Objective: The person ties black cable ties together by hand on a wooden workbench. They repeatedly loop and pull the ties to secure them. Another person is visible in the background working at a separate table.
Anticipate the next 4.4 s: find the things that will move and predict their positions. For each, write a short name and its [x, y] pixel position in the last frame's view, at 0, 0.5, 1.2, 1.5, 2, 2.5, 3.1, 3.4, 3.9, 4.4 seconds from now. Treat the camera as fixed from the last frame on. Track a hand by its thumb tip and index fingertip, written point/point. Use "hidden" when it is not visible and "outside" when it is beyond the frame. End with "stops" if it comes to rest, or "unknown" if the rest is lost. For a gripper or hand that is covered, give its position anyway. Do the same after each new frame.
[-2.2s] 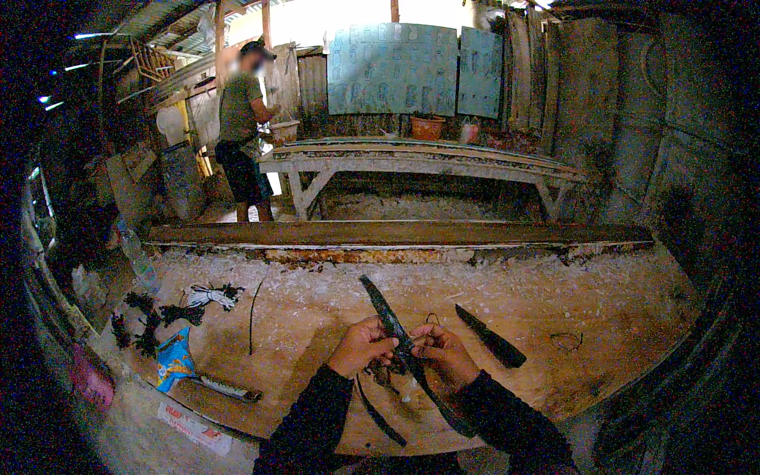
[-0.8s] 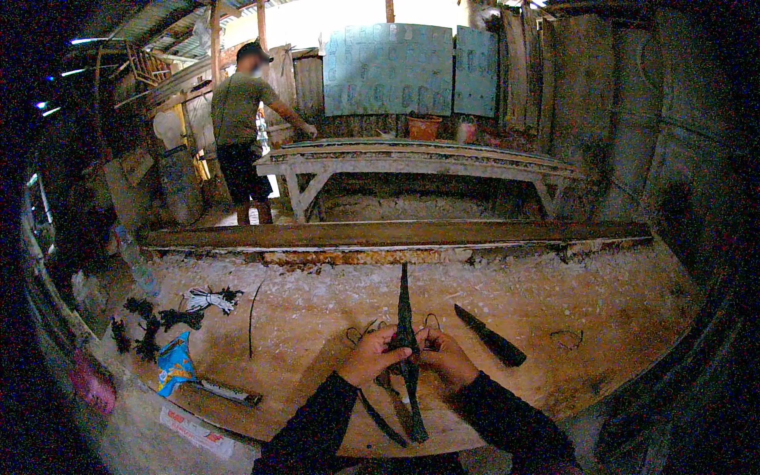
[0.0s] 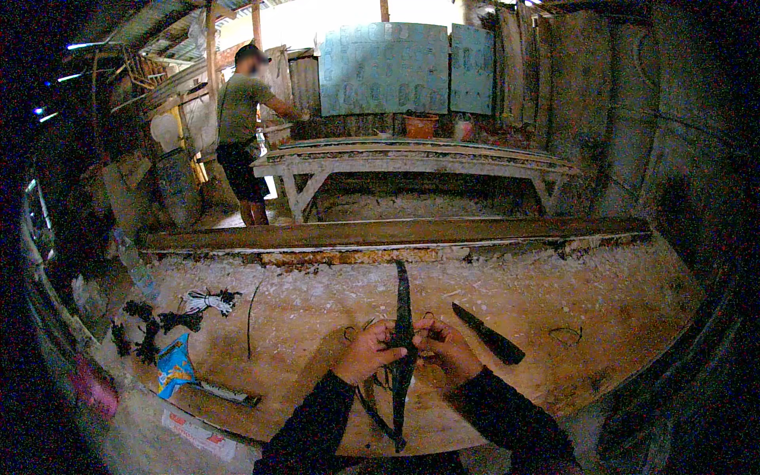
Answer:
black plastic strip: [404, 344] [412, 348] [409, 354] [403, 339] [405, 334] [396, 324] [400, 327] [406, 328] stops
left hand: [405, 352]/[405, 330] [411, 363]/[409, 332] [399, 339]/[398, 345] [393, 330]/[391, 337] [407, 345]/[404, 333] [395, 334]/[390, 323] [403, 346]/[397, 328] [408, 352]/[409, 334] [406, 346]/[402, 346] [409, 347]/[410, 342]
right hand: [418, 339]/[419, 333] [417, 344]/[416, 334] [420, 336]/[428, 338] [410, 344]/[418, 341] [418, 340]/[423, 333] [409, 355]/[413, 346] [415, 342]/[418, 338] [419, 336]/[420, 337] [417, 344]/[416, 347] [418, 347]/[420, 348]

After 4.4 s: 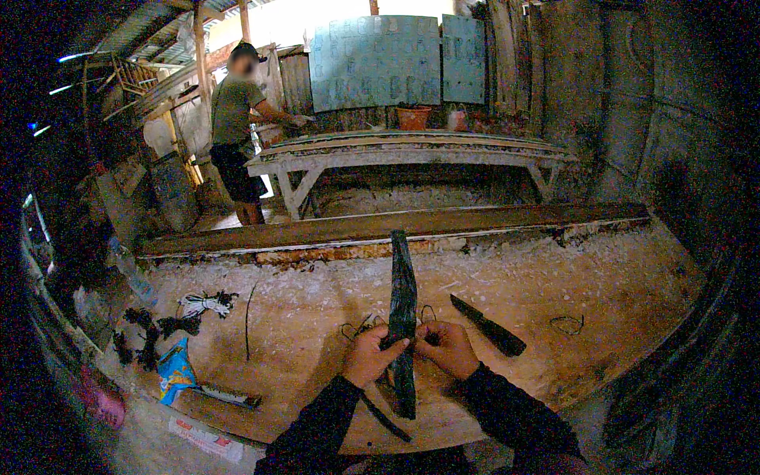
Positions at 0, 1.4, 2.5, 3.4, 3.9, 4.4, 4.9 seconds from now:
black plastic strip: [403, 325] [275, 319] [403, 331] [403, 333] [404, 336] [289, 313] [338, 316]
narrow black strip: hidden [450, 333] hidden hidden hidden [425, 339] [425, 339]
left hand: [407, 342]/[408, 337] [259, 294]/[266, 295] [411, 350]/[409, 334] [408, 344]/[409, 340] [404, 342]/[406, 340] [266, 295]/[274, 291] [327, 306]/[333, 307]
right hand: [416, 342]/[419, 343] [451, 333]/[455, 336] [416, 345]/[417, 343] [416, 349]/[421, 345] [417, 346]/[421, 343] [441, 348]/[447, 343] [443, 346]/[445, 345]

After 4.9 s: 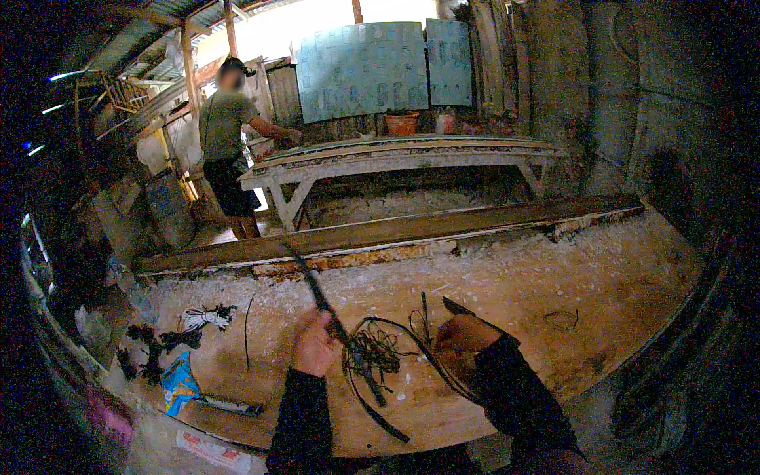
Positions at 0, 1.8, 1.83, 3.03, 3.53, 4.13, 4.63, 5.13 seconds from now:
black plastic strip: [332, 323] [404, 347] [406, 347] [332, 313] [376, 333] [381, 337] [403, 341] [408, 336]
left hand: [322, 313]/[327, 314] [400, 352]/[402, 348] [398, 351]/[401, 347] [326, 315]/[328, 314] [370, 338]/[375, 336] [379, 341]/[380, 341] [398, 347]/[401, 345] [403, 341]/[404, 337]
right hand: [439, 347]/[441, 347] [408, 348]/[416, 346] [408, 348]/[416, 346] [441, 330]/[443, 322] [438, 319]/[435, 294] [445, 302]/[447, 302] [412, 336]/[411, 334] [413, 337]/[414, 337]

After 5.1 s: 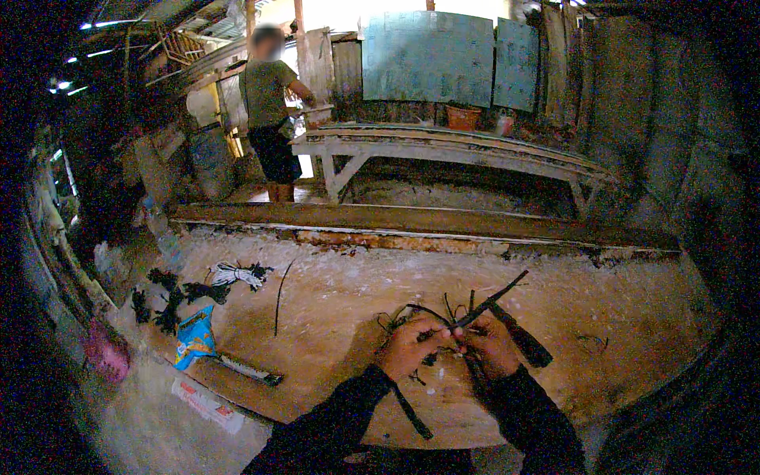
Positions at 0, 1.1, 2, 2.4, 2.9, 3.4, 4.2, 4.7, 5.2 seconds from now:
black plastic strip: [452, 330] [454, 333] [456, 337] [454, 338] [461, 337] [490, 309] [494, 308] [485, 312] [480, 310]
thin curled black strip: hidden hidden hidden hidden hidden [375, 284] [324, 312] stops
left hand: [447, 335]/[447, 331] [448, 333]/[448, 336] [451, 337]/[448, 338] [452, 336]/[447, 335] [451, 344]/[450, 346] [356, 287]/[364, 292] [269, 264]/[269, 258] unknown
right hand: [457, 333]/[457, 332] [455, 341]/[459, 341] [460, 345]/[462, 340] [456, 344]/[460, 344] [465, 331]/[468, 333] [491, 310]/[492, 315] [502, 300]/[501, 306] [488, 306]/[486, 311] [483, 311]/[483, 315]

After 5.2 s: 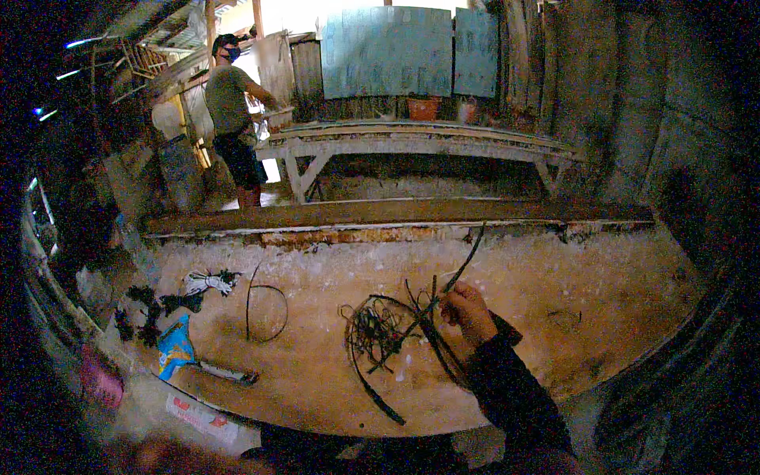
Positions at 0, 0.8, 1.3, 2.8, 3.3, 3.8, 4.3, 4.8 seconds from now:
black plastic strip: [442, 294] [437, 298] [409, 288] [393, 311] [390, 312] [373, 317] [398, 298] [382, 300]
right hand: [444, 296]/[445, 299] [443, 292]/[443, 292] [458, 282]/[454, 280] [413, 323]/[413, 319] [412, 333]/[409, 328] [413, 341]/[410, 338] [416, 323]/[414, 324] [408, 326]/[411, 324]

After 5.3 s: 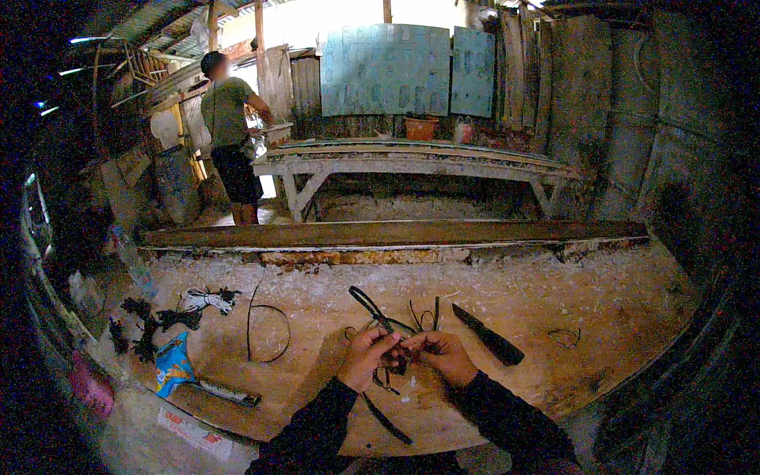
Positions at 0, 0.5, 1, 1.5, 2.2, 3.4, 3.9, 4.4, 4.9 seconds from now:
black plastic strip: [382, 321] [383, 320] [385, 322] [388, 349] [385, 328] [397, 324] [404, 325] [425, 329] [413, 343]
left hand: [397, 334]/[399, 337] [398, 338]/[399, 341] [405, 345]/[404, 346] [412, 352]/[410, 349] [403, 342]/[399, 339] [404, 345]/[397, 343] [403, 348]/[397, 339] [402, 350]/[398, 333] [407, 349]/[401, 333]
right hand: [412, 353]/[406, 346] [410, 354]/[406, 348] [417, 345]/[416, 344] [423, 339]/[423, 338] [410, 349]/[408, 351] [414, 348]/[411, 344] [417, 352]/[414, 348] [420, 356]/[415, 348] [416, 344]/[420, 344]

